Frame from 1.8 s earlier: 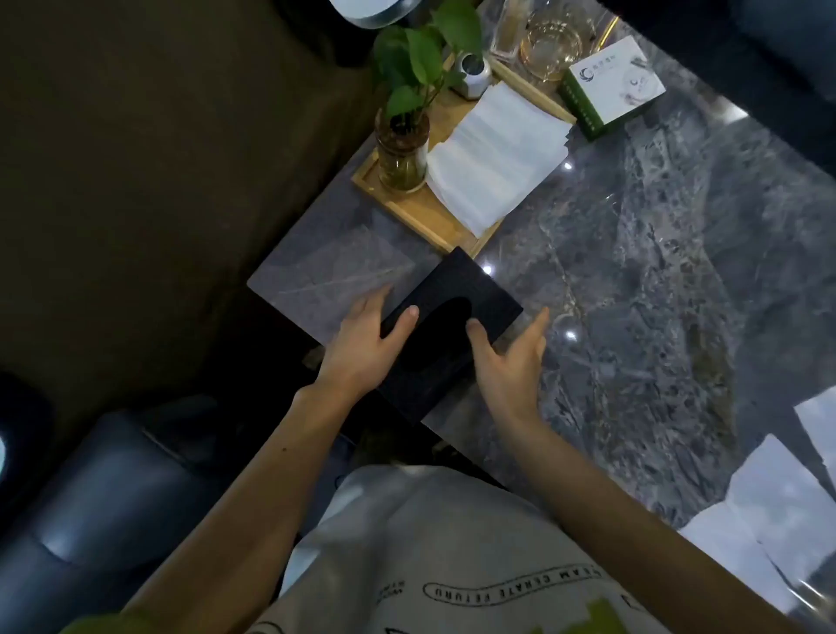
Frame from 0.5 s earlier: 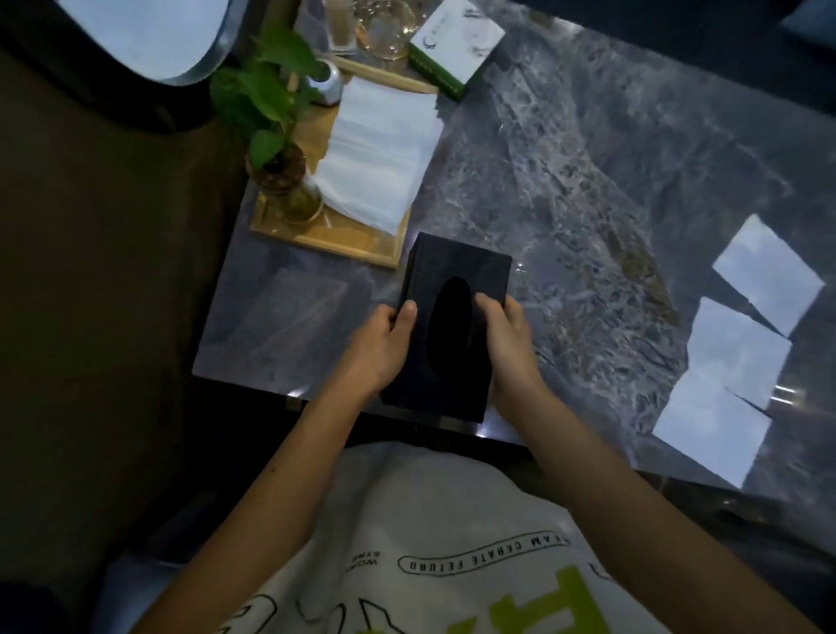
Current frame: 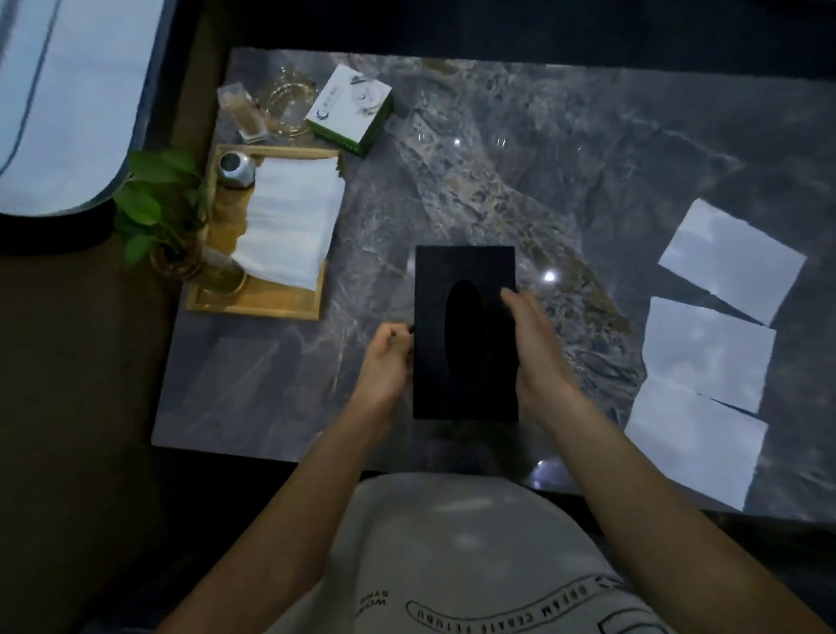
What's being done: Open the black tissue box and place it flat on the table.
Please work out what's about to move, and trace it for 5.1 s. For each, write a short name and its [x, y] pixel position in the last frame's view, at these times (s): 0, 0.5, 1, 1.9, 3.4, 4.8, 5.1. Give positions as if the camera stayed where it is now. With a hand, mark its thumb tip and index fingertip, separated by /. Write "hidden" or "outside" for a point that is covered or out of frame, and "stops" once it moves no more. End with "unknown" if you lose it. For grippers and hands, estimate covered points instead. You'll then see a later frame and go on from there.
black tissue box: [465, 332] [485, 307] [474, 303] [478, 312] [458, 320] [451, 321] [450, 318]
left hand: [409, 332]/[418, 343] [434, 302]/[443, 292] [436, 295]/[442, 286] [444, 308]/[450, 296] [373, 308]/[377, 296] [450, 343]/[427, 285] [468, 341]/[456, 280]
right hand: [498, 291]/[490, 285] [502, 277]/[516, 272] [473, 291]/[497, 275] [488, 315]/[496, 290] [542, 308]/[540, 301] [500, 349]/[536, 291] [491, 365]/[521, 285]

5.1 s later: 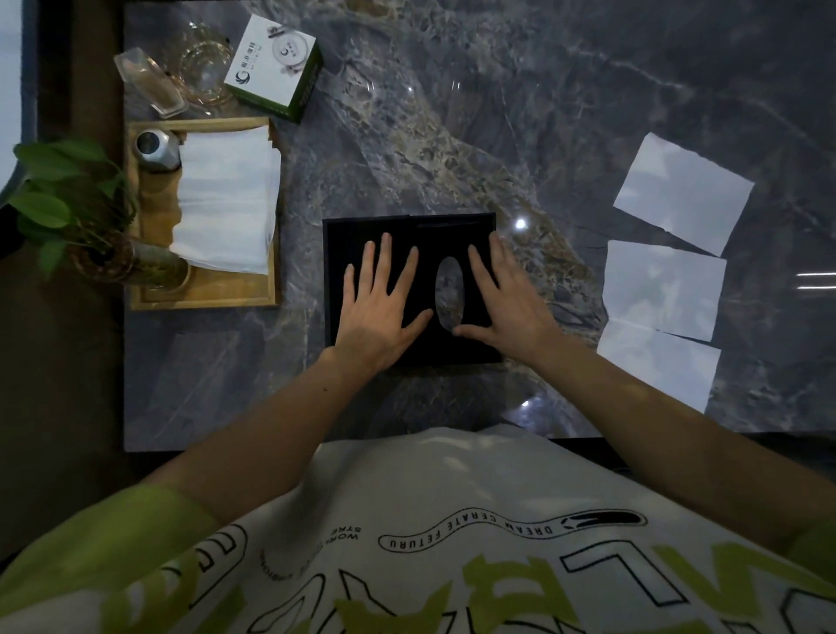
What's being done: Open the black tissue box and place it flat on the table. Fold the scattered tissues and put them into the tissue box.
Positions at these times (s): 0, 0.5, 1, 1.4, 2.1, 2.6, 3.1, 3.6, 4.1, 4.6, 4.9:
white tissue: [660, 366] [660, 366] [660, 366] [660, 366] [660, 366] [665, 378] [662, 380] [671, 368] [640, 348] [554, 330] [489, 313]
left hand: [429, 309]/[408, 248] [425, 313]/[417, 258] [452, 310]/[443, 257] [520, 330]/[517, 282] [620, 372]/[604, 325] [623, 368]/[578, 333] [622, 373]/[604, 366] [622, 365]/[619, 367] [614, 339]/[613, 343] [544, 318]/[543, 317] [480, 285]/[482, 283]
right hand: [454, 330]/[475, 246] [457, 323]/[470, 257] [502, 313]/[518, 258] [571, 333]/[611, 288] [664, 377]/[719, 350] [701, 375]/[716, 357] [711, 375]/[712, 364] [714, 366]/[724, 369] [666, 331]/[646, 324] [559, 311]/[557, 278] [521, 288]/[517, 287]

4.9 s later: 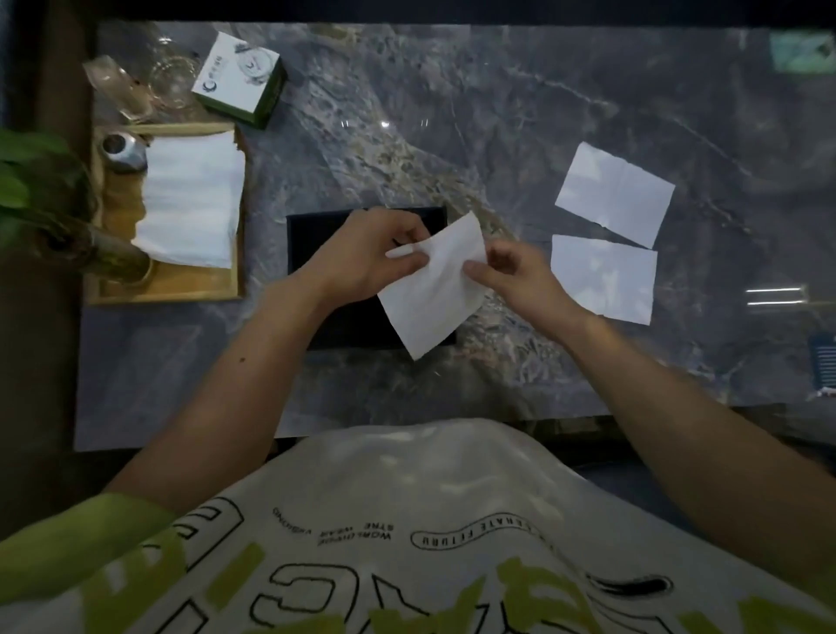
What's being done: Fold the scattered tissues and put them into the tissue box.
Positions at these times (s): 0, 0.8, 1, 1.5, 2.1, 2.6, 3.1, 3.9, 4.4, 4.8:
white tissue: [435, 284] [419, 271] [402, 274] [390, 285] [396, 303] [395, 272] [391, 274] [391, 280] [380, 288] [397, 295]
left hand: [424, 255]/[426, 254] [375, 273]/[376, 267] [361, 279]/[356, 262] [339, 295]/[338, 282] [346, 308]/[345, 296] [341, 289]/[334, 252] [336, 278]/[337, 267] [343, 262]/[341, 247] [347, 276]/[342, 251] [376, 287]/[379, 288]
right hand: [464, 262]/[461, 262] [442, 239]/[433, 239] [434, 249]/[428, 247] [419, 270]/[410, 245] [431, 281]/[421, 263] [436, 269]/[414, 252] [453, 261]/[417, 269] [438, 230]/[414, 221] [412, 295]/[414, 267] [429, 278]/[418, 271]

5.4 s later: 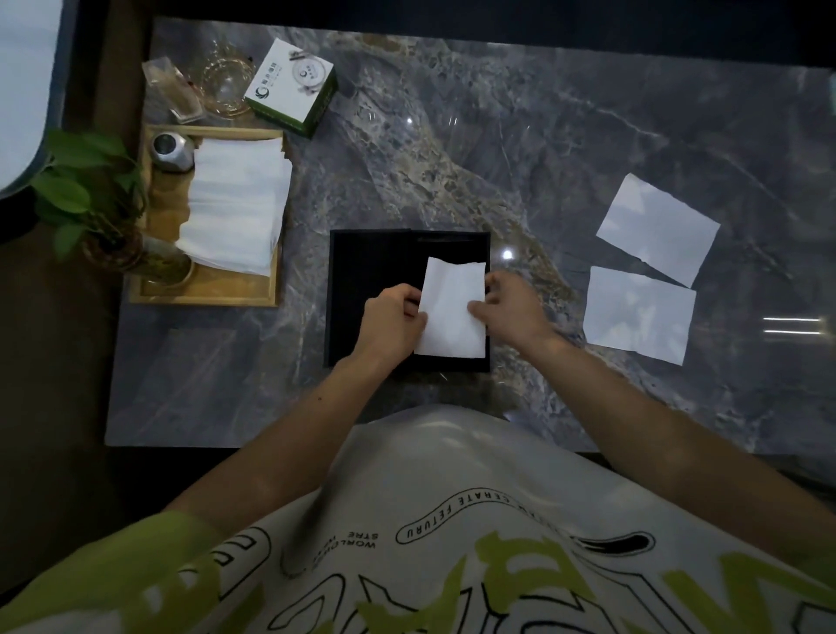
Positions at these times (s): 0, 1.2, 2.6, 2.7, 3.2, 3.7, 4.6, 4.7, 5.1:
left hand: [421, 312]/[419, 296] [429, 320]/[429, 309] [438, 348]/[450, 309] [444, 349]/[450, 308] [513, 362]/[518, 321] [616, 364]/[608, 325] [656, 338]/[622, 317] [656, 334]/[624, 320] [635, 338]/[623, 335]
right hand: [473, 303]/[479, 294] [468, 312]/[464, 305] [477, 340]/[469, 293] [479, 345]/[475, 297] [550, 358]/[566, 315] [647, 361]/[654, 321] [667, 297]/[648, 274] [663, 296]/[641, 279] [656, 295]/[642, 288]

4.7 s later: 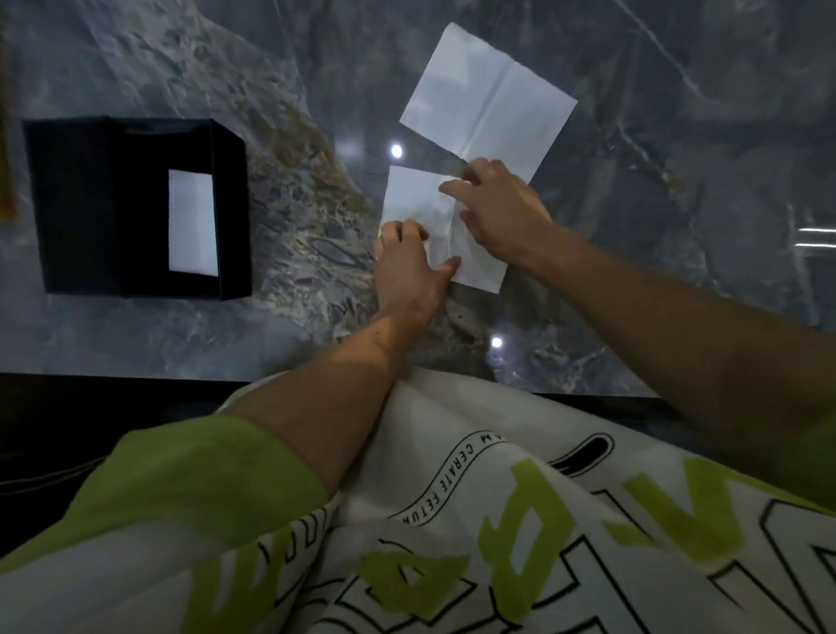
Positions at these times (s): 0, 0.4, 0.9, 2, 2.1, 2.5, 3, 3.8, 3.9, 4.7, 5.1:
white tissue: [445, 229] [443, 227] [439, 229] [392, 252] [380, 269] [324, 256] [195, 239] [170, 229] [171, 228] [185, 223] [178, 222]
left hand: [456, 257]/[425, 238] [438, 261]/[427, 257] [421, 265]/[415, 260] [378, 270]/[369, 241] [378, 270]/[364, 236] [308, 249]/[309, 256] [155, 232]/[165, 236] [132, 263]/[147, 241] [135, 263]/[151, 245] [155, 276]/[169, 249] [170, 280]/[152, 219]
right hand: [471, 207]/[449, 185] [468, 206]/[459, 196] [462, 207]/[457, 189] [418, 230]/[418, 225] [398, 238]/[401, 233] [321, 212]/[323, 206] [209, 225]/[211, 214] [181, 196]/[175, 181] [190, 195]/[180, 176] [209, 196]/[194, 170] [202, 202]/[189, 206]

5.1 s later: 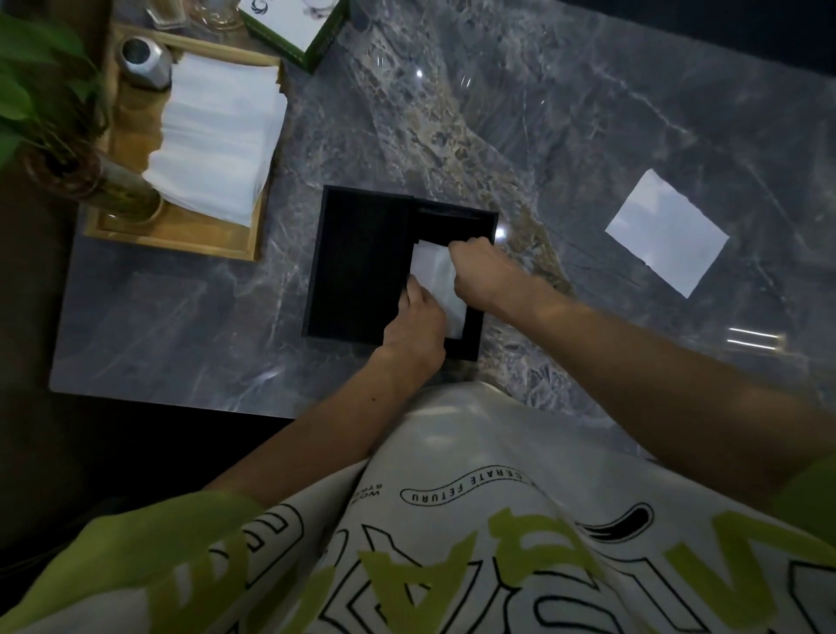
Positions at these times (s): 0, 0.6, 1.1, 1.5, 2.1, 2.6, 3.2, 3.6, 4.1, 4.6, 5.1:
white tissue: [666, 233] [666, 233] [666, 233] [666, 233] [666, 233] [666, 233] [665, 231] [654, 235] [655, 240] [686, 258] [668, 297]
left hand: [426, 336]/[413, 280] [432, 335]/[422, 303] [434, 338]/[424, 308] [451, 327]/[448, 291] [574, 317]/[557, 281] [672, 292]/[647, 259] [677, 259]/[634, 240] [663, 250]/[625, 248] [653, 254]/[609, 251] [671, 255]/[669, 262] [645, 291]/[650, 290]
right hand: [471, 274]/[462, 276] [461, 306]/[453, 282] [468, 302]/[455, 279] [488, 306]/[478, 267] [607, 311]/[610, 260] [701, 268]/[710, 226] [695, 222]/[700, 195] [682, 212]/[684, 197] [689, 217]/[695, 216] [729, 234]/[721, 230] [706, 286]/[718, 281]

